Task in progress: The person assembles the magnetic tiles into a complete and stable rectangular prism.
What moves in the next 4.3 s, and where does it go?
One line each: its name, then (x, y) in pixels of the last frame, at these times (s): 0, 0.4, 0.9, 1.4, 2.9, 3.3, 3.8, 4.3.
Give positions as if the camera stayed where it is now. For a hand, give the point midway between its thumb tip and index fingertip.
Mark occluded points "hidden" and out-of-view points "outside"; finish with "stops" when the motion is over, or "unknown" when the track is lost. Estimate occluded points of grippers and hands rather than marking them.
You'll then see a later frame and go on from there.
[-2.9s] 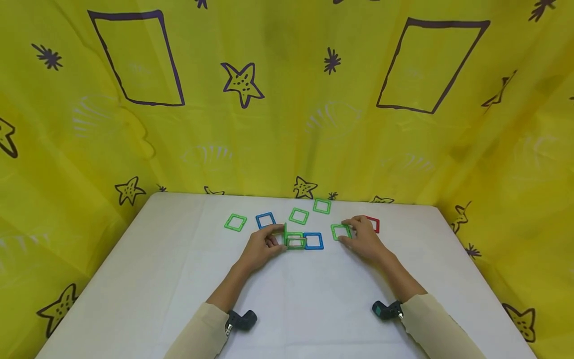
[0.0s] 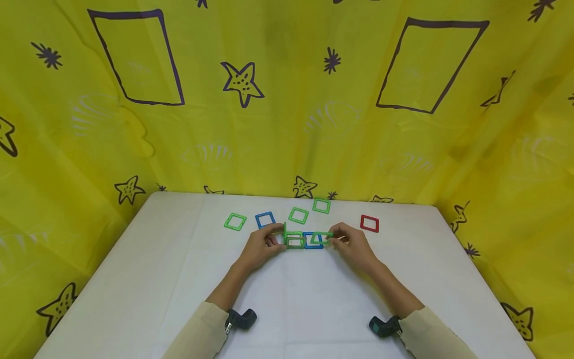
right hand: (333, 238) (329, 241) (327, 242) (315, 245) (310, 248) stops

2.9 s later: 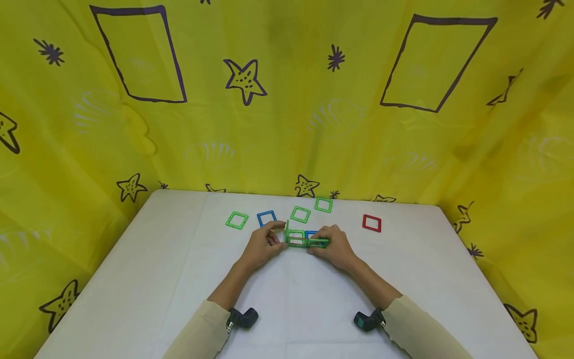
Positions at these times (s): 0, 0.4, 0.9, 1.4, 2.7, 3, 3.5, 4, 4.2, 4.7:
right hand: (312, 247) (310, 250) (309, 248) (310, 247) (312, 245) (311, 245) (313, 242) (329, 242) (334, 239) (356, 226)

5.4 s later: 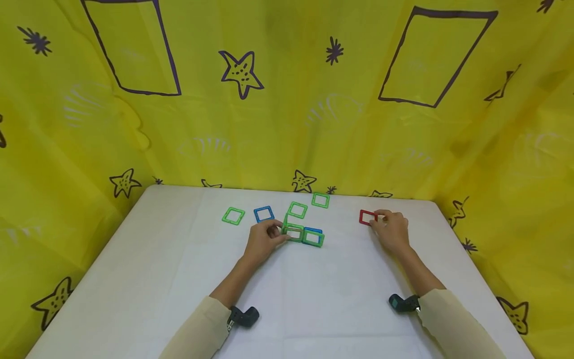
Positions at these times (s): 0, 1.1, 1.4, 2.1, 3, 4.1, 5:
green square magnetic tile: (312, 238) (310, 243) (307, 249) (300, 252) (295, 252) stops
red square magnetic tile: (368, 217) (367, 219) (368, 220) (363, 220) (350, 225) (321, 227) (310, 227)
left hand: (290, 233) (290, 231) (290, 231) (290, 231) (293, 224) stops
right hand: (379, 217) (379, 221) (379, 222) (370, 226) (355, 233) (326, 236) (315, 236)

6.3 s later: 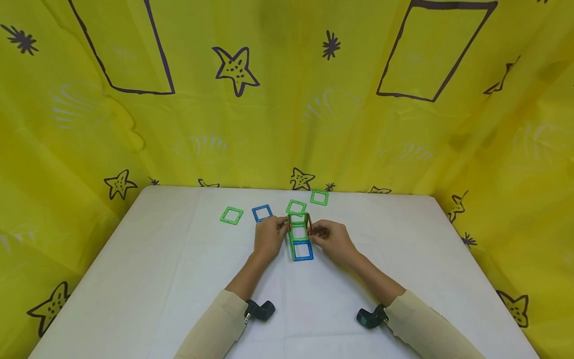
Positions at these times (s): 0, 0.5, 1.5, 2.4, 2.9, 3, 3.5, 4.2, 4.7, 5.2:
right hand: (314, 235) (313, 235) (315, 235) (324, 221) (326, 216) (326, 215) (325, 217) (328, 220) (332, 208) (332, 208)

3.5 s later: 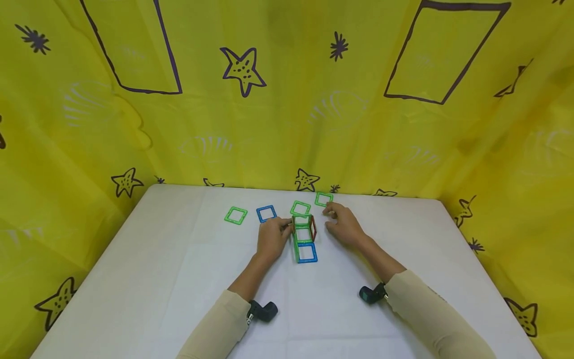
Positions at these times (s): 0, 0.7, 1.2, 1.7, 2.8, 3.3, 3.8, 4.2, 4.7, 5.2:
green square magnetic tile: (324, 199) (326, 210) (326, 209) (326, 210) (328, 211) (326, 217) (327, 223) (326, 230) (325, 240) (325, 246)
right hand: (329, 219) (333, 221) (336, 209) (336, 210) (339, 215) (334, 223) (334, 231) (333, 239) (331, 249) (330, 256)

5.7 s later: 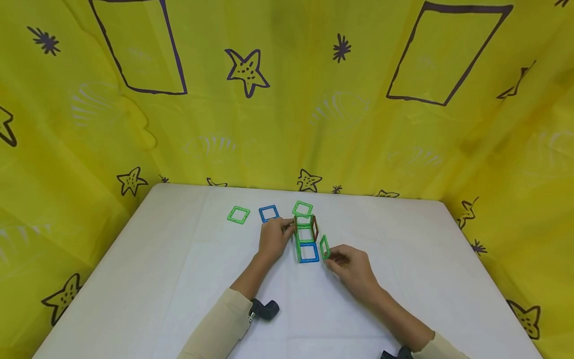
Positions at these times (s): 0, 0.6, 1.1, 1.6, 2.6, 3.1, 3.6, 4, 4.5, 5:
partly built magnetic tile box: (306, 239) (307, 240) (308, 241) (308, 241) (308, 242) (308, 242) (310, 243) (312, 243) (315, 246) (316, 248)
red square magnetic tile: (315, 228) (316, 230) (316, 230) (317, 230) (316, 231) (316, 231) (318, 232) (322, 234) (328, 238) hidden
green square magnetic tile: (325, 248) (321, 250) (320, 251) (320, 251) (321, 251) (321, 251) (321, 252) (321, 254) (322, 259) (320, 262)
left hand: (299, 223) (300, 223) (300, 225) (300, 224) (300, 225) (294, 223) (268, 208) (245, 207) (242, 213) (242, 214)
right hand: (331, 260) (327, 261) (325, 261) (325, 261) (329, 233) (322, 224) (322, 225) (326, 227) (334, 233) (340, 239)

